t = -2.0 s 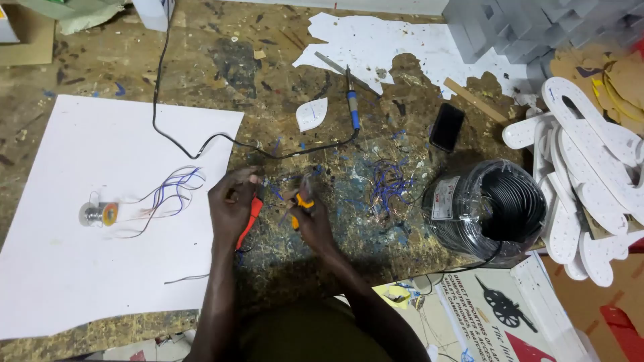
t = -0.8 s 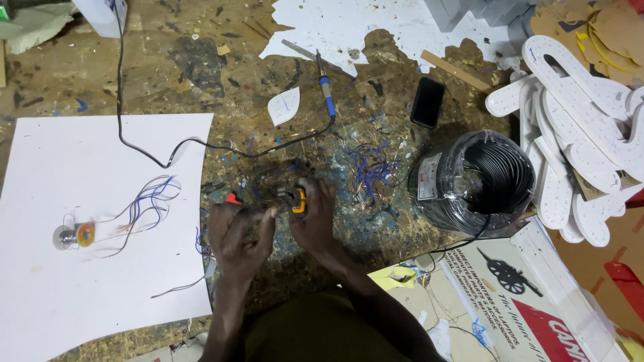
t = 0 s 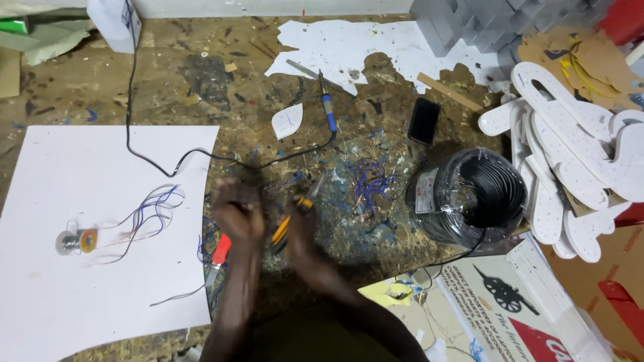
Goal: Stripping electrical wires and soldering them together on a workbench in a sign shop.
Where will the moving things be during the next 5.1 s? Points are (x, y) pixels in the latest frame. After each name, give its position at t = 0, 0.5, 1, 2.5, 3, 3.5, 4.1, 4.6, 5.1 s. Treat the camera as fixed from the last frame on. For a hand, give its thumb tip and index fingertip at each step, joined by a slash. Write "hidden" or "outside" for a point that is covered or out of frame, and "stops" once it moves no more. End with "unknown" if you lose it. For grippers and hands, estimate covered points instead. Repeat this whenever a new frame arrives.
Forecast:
orange-handled pliers: (302, 205) (302, 207) (296, 209) (261, 199) (305, 208) (288, 210) (264, 212) (268, 218) (264, 218)
red utility knife: (220, 249) (220, 249) (220, 249) (220, 249) (220, 249) (220, 249) (220, 249) (220, 249) (217, 221)
short black wire: (240, 171) (216, 160) (266, 196) (211, 161) (263, 189) (316, 190) hidden hidden hidden
left hand: (221, 181)/(231, 188) (229, 180)/(246, 177) (262, 203)/(267, 204) (221, 181)/(234, 187) (238, 172)/(247, 180) (313, 194)/(315, 170) (213, 230)/(211, 225) (213, 224)/(211, 221) (214, 196)/(217, 185)
right hand: (288, 205)/(294, 203) (292, 200)/(289, 207) (284, 216)/(275, 207) (244, 206)/(246, 192) (290, 203)/(295, 202) (282, 209)/(284, 210) (254, 219)/(253, 210) (256, 226)/(264, 204) (254, 224)/(252, 210)

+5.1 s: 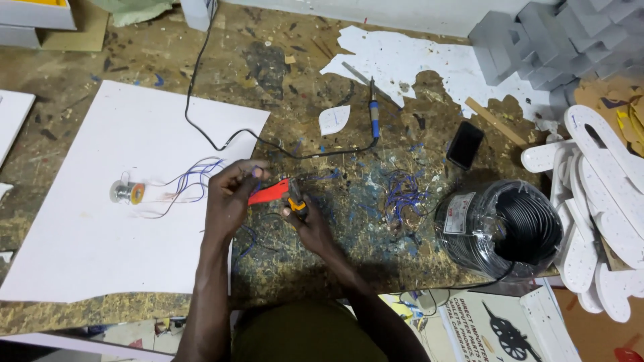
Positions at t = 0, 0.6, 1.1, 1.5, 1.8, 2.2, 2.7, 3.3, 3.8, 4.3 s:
orange-handled pliers: (297, 204) (318, 201) (331, 206) (336, 206) (331, 208) (325, 205) (304, 202) (335, 200) (339, 188) (330, 186)
short blue wire: (264, 185) (303, 190) (318, 208) (309, 253) (306, 255) (338, 241) (269, 153) (270, 142) (302, 182) (310, 188)
left hand: (263, 172)/(268, 161) (300, 185)/(303, 180) (325, 196)/(331, 191) (323, 212)/(328, 206) (320, 212)/(327, 205) (312, 206)/(327, 205) (283, 177)/(290, 183) (287, 165)/(291, 165) (294, 193)/(293, 190) (296, 201)/(296, 200)
right hand: (287, 208)/(286, 195) (308, 206)/(306, 193) (320, 199)/(327, 183) (323, 208)/(333, 186) (315, 203)/(333, 187) (314, 210)/(321, 188) (292, 203)/(294, 192) (329, 188)/(328, 191) (336, 191)/(346, 165) (330, 192)/(336, 169)

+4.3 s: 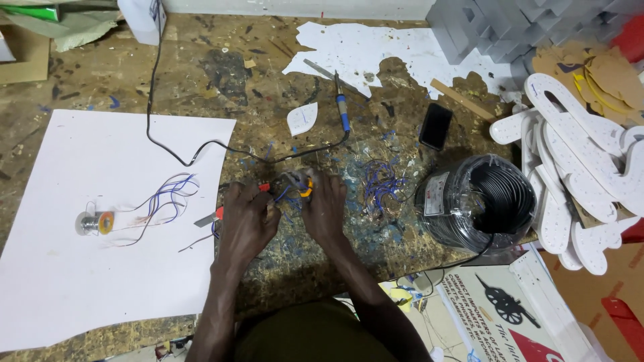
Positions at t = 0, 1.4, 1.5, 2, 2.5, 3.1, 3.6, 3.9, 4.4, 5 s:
orange-handled pliers: (305, 187) (293, 206) (294, 209) (291, 207) (289, 219) (285, 214) (286, 213) (292, 216) (290, 204) (295, 211)
short blue wire: (284, 192) (280, 177) (283, 177) (246, 169) (357, 172) hidden hidden hidden hidden hidden
short dark wire: hidden hidden hidden hidden hidden hidden (267, 213) (268, 213) (279, 212) (280, 222)
left hand: (271, 208)/(270, 207) (278, 195)/(287, 191) (279, 198)/(285, 198) (249, 176)/(257, 183) (353, 179)/(359, 174) (198, 218)/(199, 216) (264, 234)/(271, 221) (259, 218)/(261, 213) (278, 206)/(289, 203) (277, 219)/(286, 211)
right hand: (306, 193)/(308, 170) (286, 212)/(281, 198) (281, 214)/(277, 206) (275, 209)/(270, 208) (297, 214)/(301, 210) (268, 224)/(270, 196) (275, 219)/(280, 202) (276, 213)/(276, 214) (277, 208)/(276, 188) (279, 209)/(288, 191)

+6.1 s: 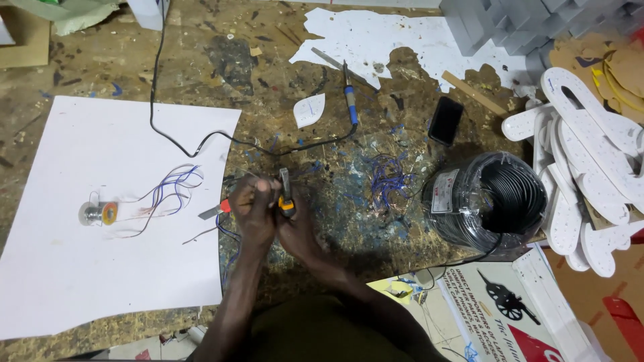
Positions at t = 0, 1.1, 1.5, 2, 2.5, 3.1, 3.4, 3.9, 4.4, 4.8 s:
orange-handled pliers: (287, 201) (292, 201) (292, 208) (281, 219) (287, 210) (282, 205) (290, 198) (320, 194) (312, 196) (288, 179)
short dark wire: (270, 181) (262, 179) (260, 198) (249, 211) (253, 199) (241, 178) (252, 168) (253, 175) (255, 181) (355, 186)
left hand: (258, 180)/(267, 187) (245, 173)/(255, 184) (251, 195)/(258, 201) (241, 208)/(245, 213) (239, 191)/(240, 197) (252, 187)/(263, 189) (241, 169)/(245, 177) (239, 190)/(244, 205) (244, 195)/(249, 207) (348, 177)/(359, 175)
right hand: (272, 200)/(267, 200) (283, 207)/(279, 193) (279, 221)/(270, 203) (267, 233)/(256, 217) (273, 211)/(284, 214) (267, 211)/(272, 202) (272, 200)/(273, 201) (307, 186)/(304, 181) (301, 194)/(298, 187) (294, 201)/(293, 192)

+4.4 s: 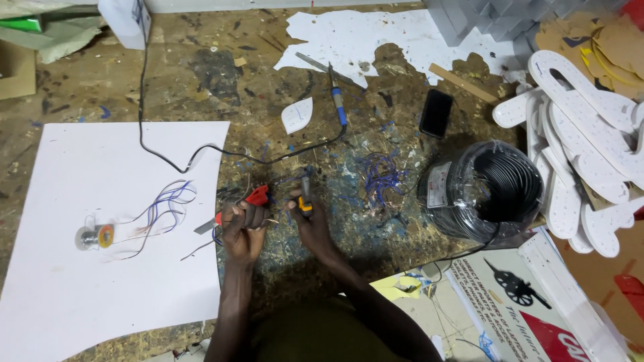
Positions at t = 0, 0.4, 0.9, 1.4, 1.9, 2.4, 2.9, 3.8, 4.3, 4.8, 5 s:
orange-handled pliers: (305, 202) (281, 186) (294, 203) (270, 221) (270, 220) (283, 219) (295, 218) (309, 224) (308, 217) (294, 217) (292, 210)
short dark wire: (247, 191) (343, 189) hidden hidden hidden hidden hidden hidden hidden hidden hidden
short black wire: (198, 248) (198, 248) (198, 248) (214, 242) (225, 246) (255, 235) (276, 218) (294, 235) (294, 220) (276, 193) (270, 185)
left hand: (236, 206)/(242, 217) (336, 181)/(347, 178) (239, 202)/(250, 208) (224, 241)/(215, 236) (226, 241)/(224, 240) (247, 236)/(258, 226) (271, 219)/(273, 213) (297, 235)/(306, 226) (293, 219)/(302, 223) (259, 202)/(274, 205) (261, 180)/(268, 186)
right hand: (293, 200)/(290, 194) (289, 207)/(287, 199) (285, 199)/(286, 209) (260, 237)/(253, 211) (259, 225)/(254, 217) (265, 226)/(262, 219) (279, 221)/(273, 212) (297, 216)/(303, 198) (289, 220)/(301, 199) (274, 218)/(275, 212) (278, 205)/(278, 203)

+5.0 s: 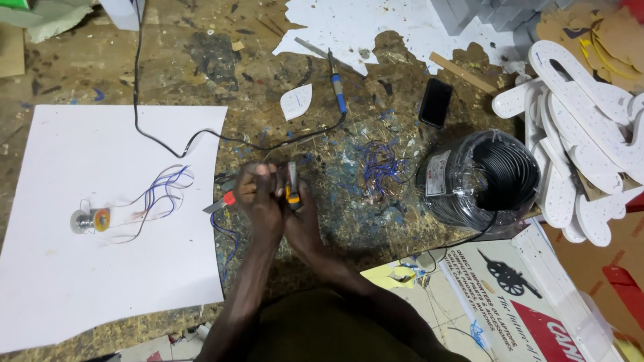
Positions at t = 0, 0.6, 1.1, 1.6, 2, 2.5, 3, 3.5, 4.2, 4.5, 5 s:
orange-handled pliers: (293, 195) (320, 187) (303, 188) (309, 185) (300, 193) (287, 200) (325, 193) (308, 208) (274, 214) (269, 215) (280, 207)
short black wire: (272, 169) (265, 161) (272, 181) (283, 185) (274, 194) (236, 176) (267, 169) hidden hidden hidden hidden
short dark blue wire: (227, 237) (227, 237) (227, 237) (227, 237) (227, 237) (227, 237) (227, 237) (227, 237) (216, 221) (199, 214) (193, 224)
left hand: (263, 163)/(270, 169) (246, 161)/(257, 162) (255, 168)/(262, 171) (270, 190)/(276, 187) (281, 183)/(290, 175) (255, 176)/(278, 184) (251, 163)/(273, 169) (283, 182)/(283, 171) (223, 212)/(220, 214) (214, 204)/(212, 202) (261, 200)/(266, 194)
right hand: (279, 190)/(279, 188) (305, 186)/(307, 180) (291, 193)/(285, 177) (297, 188)/(294, 181) (289, 203)/(282, 185) (275, 211)/(273, 200) (317, 184)/(323, 182) (300, 205)/(300, 198) (257, 225)/(255, 204) (254, 225)/(251, 206) (265, 216)/(259, 202)

